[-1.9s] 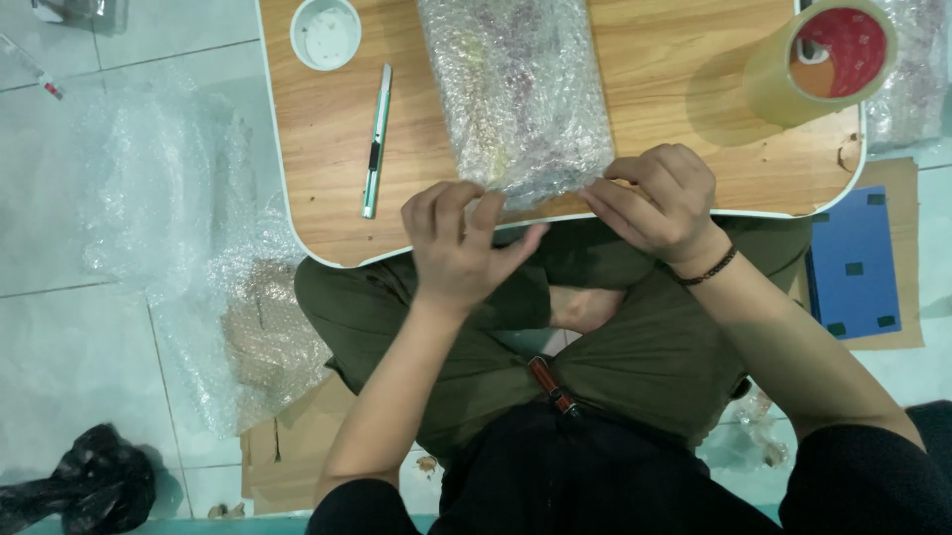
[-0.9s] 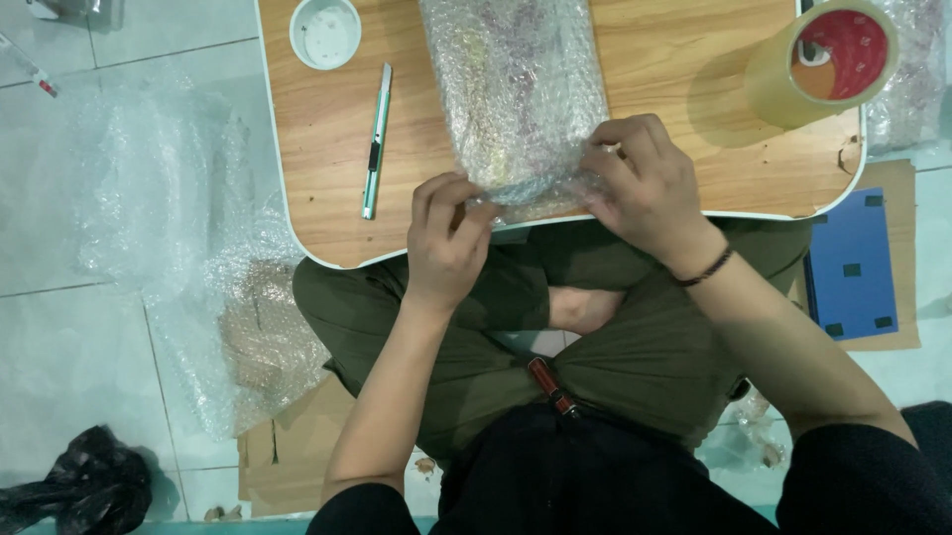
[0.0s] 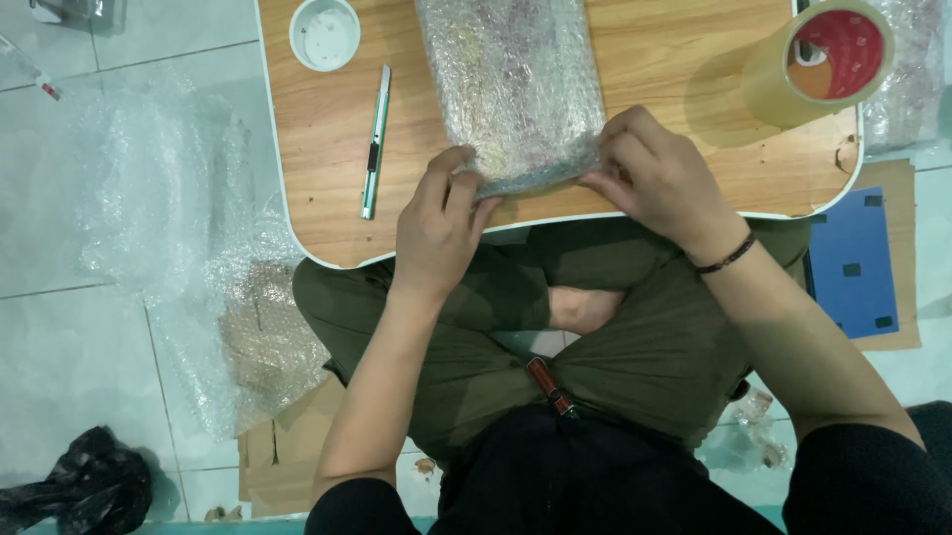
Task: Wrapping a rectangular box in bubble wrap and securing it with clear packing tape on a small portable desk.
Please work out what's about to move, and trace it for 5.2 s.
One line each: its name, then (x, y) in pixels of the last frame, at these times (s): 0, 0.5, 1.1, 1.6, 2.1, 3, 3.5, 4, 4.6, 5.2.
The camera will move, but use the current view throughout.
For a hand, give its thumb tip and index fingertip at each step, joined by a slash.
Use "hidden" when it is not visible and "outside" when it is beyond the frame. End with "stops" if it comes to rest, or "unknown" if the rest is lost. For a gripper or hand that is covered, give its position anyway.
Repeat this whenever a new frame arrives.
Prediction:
clear packing tape roll with red core: (818, 62) (818, 62) (818, 62) (818, 62) (818, 62) (722, 150) (677, 186) (673, 200) (640, 277) (604, 297)
left hand: (500, 188)/(474, 184) (474, 202)/(497, 155) (463, 202)/(502, 150) (483, 197)/(501, 155) (476, 208)/(499, 154) (673, 281)/(622, 115) (675, 249)/(659, 188) (629, 202)/(632, 197) (590, 250)/(605, 250) (569, 263)/(575, 269)
right hand: (584, 169)/(615, 166) (590, 171)/(592, 132) (597, 165)/(593, 130) (583, 194)/(589, 132) (603, 165)/(593, 129) (756, 225)/(751, 211) (675, 252)/(695, 237) (660, 252)/(671, 239) (627, 319)/(637, 290) (595, 326)/(601, 297)

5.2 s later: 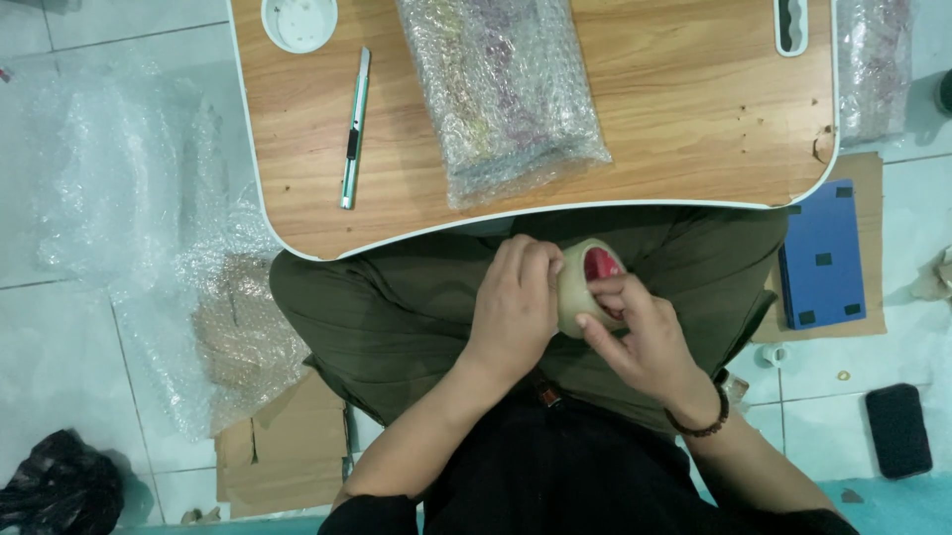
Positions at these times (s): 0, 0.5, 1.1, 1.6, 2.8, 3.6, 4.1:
clear packing tape roll with red core: (591, 288) (581, 283) (567, 274) (561, 272) (561, 253) (558, 261) (553, 263)
left hand: (556, 255)/(562, 261) (578, 248)/(569, 253) (539, 169)/(531, 168) (530, 122)/(523, 123) (534, 107)/(528, 97) (547, 130)/(546, 124) (532, 191)/(554, 122)
right hand: (580, 318)/(586, 289) (583, 306)/(595, 282) (542, 324)/(565, 281) (560, 275)/(534, 268) (545, 288)/(536, 252) (544, 293)/(534, 260) (541, 298)/(532, 256)

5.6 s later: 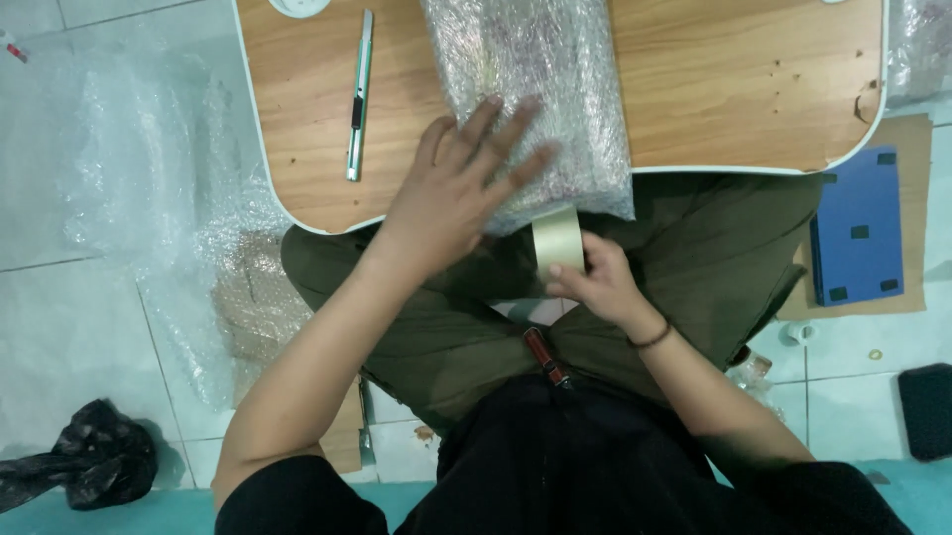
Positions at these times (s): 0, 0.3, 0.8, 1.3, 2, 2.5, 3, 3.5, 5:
clear packing tape roll with red core: (558, 242) (555, 243) (564, 261) (563, 258) (567, 264) (570, 263) (572, 264) (573, 264) (562, 215)
left hand: (470, 212)/(554, 141) (482, 260)/(539, 145) (497, 224)/(539, 142) (509, 212)/(503, 157) (497, 224)/(499, 218) (526, 227)/(514, 208) (539, 230)/(527, 211) (538, 219)/(520, 201) (523, 202)/(559, 139)
right hand: (555, 273)/(550, 249) (555, 269)/(547, 250) (569, 293)/(560, 275) (563, 292)/(560, 271) (564, 298)/(560, 276) (566, 295)/(562, 272) (566, 296)/(564, 275) (568, 294)/(567, 278) (562, 219)/(563, 229)

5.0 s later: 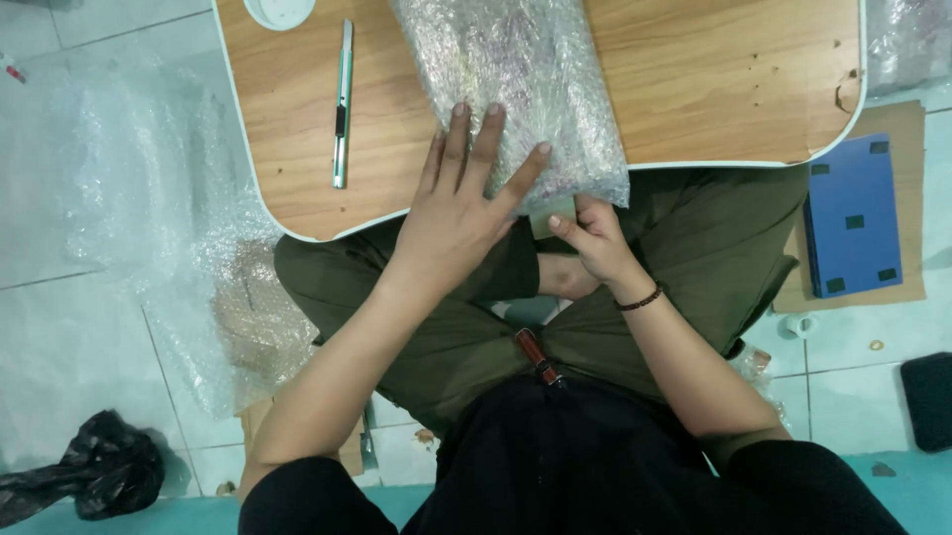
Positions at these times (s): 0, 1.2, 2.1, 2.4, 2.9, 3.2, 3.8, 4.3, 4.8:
bubble-wrapped rectangular box: (513, 89) (537, 84) (609, 95) (614, 93) (610, 79) (611, 68) stops
clear packing tape roll with red core: (553, 217) (527, 3) (527, 54) (524, 54) (623, 60) (614, 51) (592, 42) (653, 53) (638, 50)
left hand: (512, 206)/(545, 143) (443, 102)/(417, 48) (489, 147)/(454, 31) (520, 119)/(470, 22) (524, 123)/(478, 13) (526, 126)/(466, 22) (559, 118)/outside (551, 121)/outside (543, 122)/(511, 1)
right hand: (553, 222)/(555, 231) outside (445, 13)/outside (434, 16)/outside (540, 22)/outside (550, 9)/(565, 9) (546, 41)/(536, 8) (576, 17)/(600, 10) (591, 7)/(594, 15)

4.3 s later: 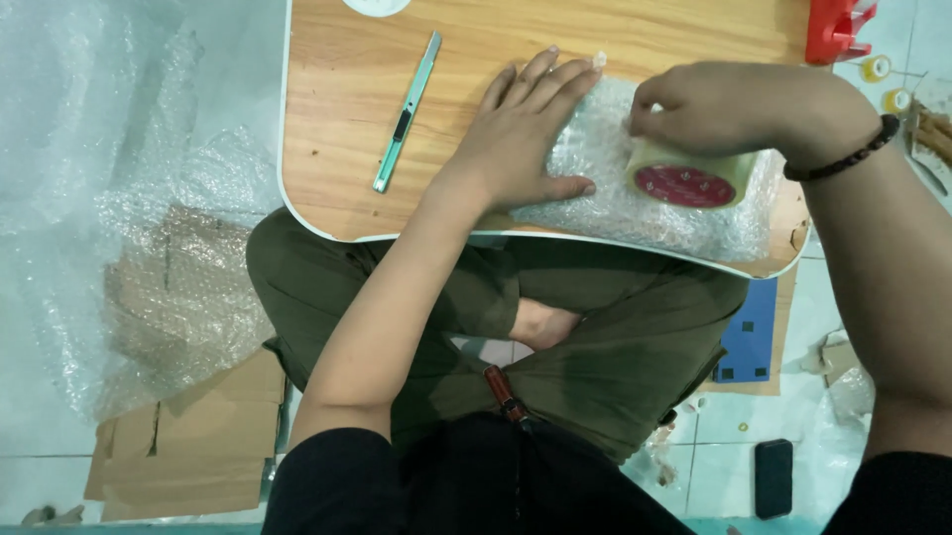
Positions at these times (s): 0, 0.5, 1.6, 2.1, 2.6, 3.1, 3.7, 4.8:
clear packing tape roll with red core: (689, 168) (687, 163) (695, 173) (690, 180) (692, 181) (696, 175) (715, 178) (714, 182)
green and silver utility knife: (406, 113) (406, 113) (496, 116) (504, 113) (513, 110) (523, 107) (435, 134) (435, 134)
left hand: (584, 190)/(593, 70) (577, 188)/(589, 83) (475, 161)/(469, 109) (598, 153)/(592, 154) (610, 160)/(603, 158) (491, 149)/(489, 86) (594, 178)/(536, 99) (563, 192)/(570, 149)
right hand: (645, 118)/(651, 120) (669, 118)/(654, 123) (648, 123)/(659, 131) (648, 124)/(651, 130) (644, 122)/(653, 127) (651, 116)/(664, 121) (693, 140)/(692, 133) (696, 145)/(699, 139)

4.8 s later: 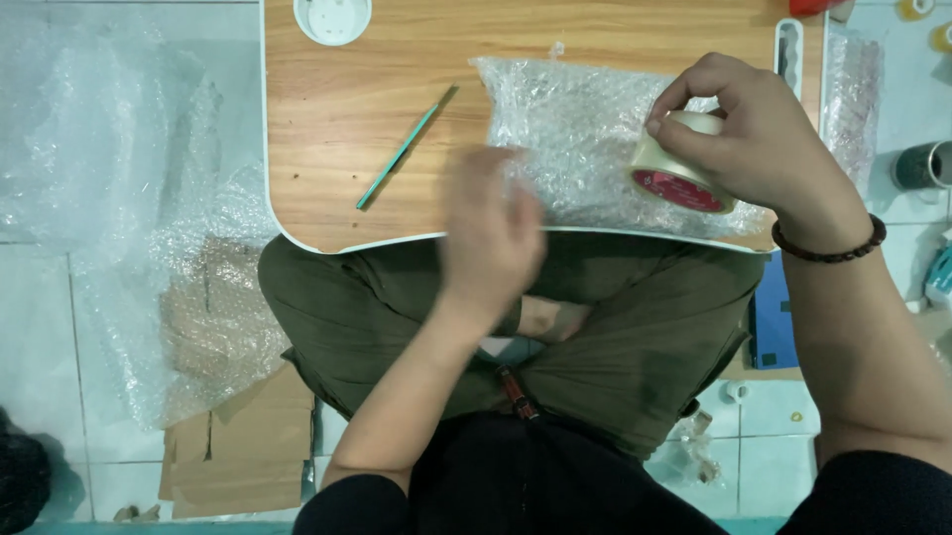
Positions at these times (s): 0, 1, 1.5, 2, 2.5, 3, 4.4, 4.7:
bubble-wrapped rectangular box: (619, 149) (744, 91) (568, 123) (558, 131) (558, 140) (557, 132) (595, 127) (640, 117)
clear packing tape roll with red core: (686, 165) (936, 137) (776, 187) (688, 199) (694, 206) (673, 197) (801, 170) (867, 226)
left hand: (527, 193)/(523, 153) (668, 128)/(720, 122) (554, 250)/(579, 233) (542, 235)/(558, 184) (521, 245)/(554, 189) (520, 244)/(555, 188) (551, 186)/(550, 106) (579, 63)/(575, 55)
right hand: (662, 130)/(665, 123) (928, 205)/(929, 170) (660, 246)/(703, 204) (634, 242)/(652, 215) (636, 266)/(677, 213) (628, 216)/(651, 216) (744, 185)/(773, 159) (832, 223)/(885, 206)

